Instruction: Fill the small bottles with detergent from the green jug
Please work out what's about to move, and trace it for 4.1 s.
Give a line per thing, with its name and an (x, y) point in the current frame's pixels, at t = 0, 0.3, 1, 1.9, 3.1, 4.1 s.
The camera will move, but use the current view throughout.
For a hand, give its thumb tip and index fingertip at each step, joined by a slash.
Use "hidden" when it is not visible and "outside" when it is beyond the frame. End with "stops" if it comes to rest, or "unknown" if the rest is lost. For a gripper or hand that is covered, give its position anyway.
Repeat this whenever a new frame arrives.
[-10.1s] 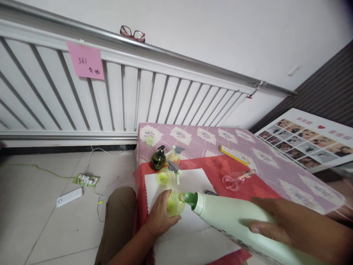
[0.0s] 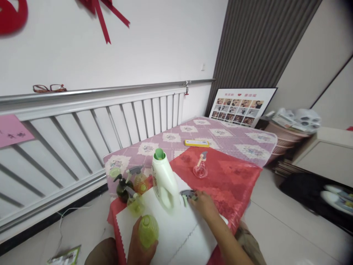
grey and green trigger spray head: (188, 195) (189, 193) hidden (150, 216) (148, 219) (149, 213)

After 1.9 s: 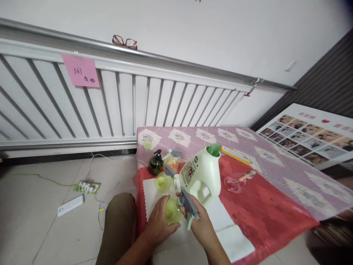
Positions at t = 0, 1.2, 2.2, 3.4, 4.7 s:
yellow ribbed spray bottle: (173, 211) (172, 211) (171, 211) (171, 211) (180, 223)
grey and green trigger spray head: (188, 205) (181, 205) (185, 201) (185, 201) (194, 213)
left hand: (174, 225)/(168, 196) (173, 221)/(168, 197) (173, 220)/(167, 197) (174, 220)/(168, 196) (176, 233)/(176, 207)
right hand: (180, 207)/(178, 193) (179, 210)/(179, 194) (177, 211)/(181, 197) (179, 207)/(178, 197) (180, 226)/(185, 202)

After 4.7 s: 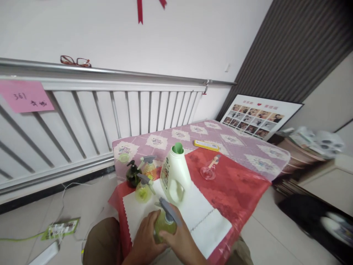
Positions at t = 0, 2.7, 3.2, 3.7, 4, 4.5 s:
yellow ribbed spray bottle: (164, 226) (224, 183) stops
grey and green trigger spray head: (169, 212) (234, 171) stops
yellow-green spray bottle: (143, 193) (143, 193) (143, 193) (145, 189) (152, 201) (160, 225)
grey and green trigger spray head: (145, 180) (145, 180) (146, 180) (147, 178) (152, 189) (168, 218)
left hand: (162, 238)/(160, 212) (165, 236)/(165, 221) (145, 200)/(135, 188) (148, 194)/(138, 181) (155, 211)/(146, 191) (162, 235)/(157, 212)
right hand: (162, 230)/(164, 203) (202, 211)/(201, 205) unknown

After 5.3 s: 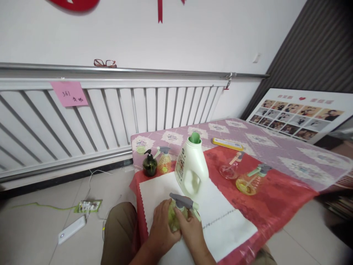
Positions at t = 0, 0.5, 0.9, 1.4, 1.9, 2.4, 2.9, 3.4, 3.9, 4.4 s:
pale green detergent jug: (191, 167) (191, 167) (191, 167) (191, 167) (191, 167) (191, 167) (191, 167) (191, 167) (193, 172) (228, 194)
yellow-green spray bottle: (174, 218) (173, 217) (174, 216) (175, 215) (177, 215) (176, 216) (168, 210) (170, 211) (172, 209) (173, 209)
grey and green trigger spray head: (184, 202) (182, 199) (183, 201) (183, 196) (230, 193) (259, 207) (216, 214) (211, 217) (211, 217) hidden
left hand: (176, 224)/(170, 201) (177, 223)/(171, 201) (178, 225)/(171, 201) (176, 226)/(171, 201) (175, 228)/(169, 201) (174, 227)/(168, 201) (171, 218)/(159, 198) (172, 220)/(162, 197) stops
right hand: (175, 206)/(176, 201) (177, 207)/(177, 199) (176, 208)/(178, 200) (179, 207)/(180, 197) (213, 198)/(216, 190) (240, 204)/(242, 196) (231, 220)/(217, 210) (209, 190)/(213, 182) (201, 177)/(204, 175) (248, 189)/(249, 182)

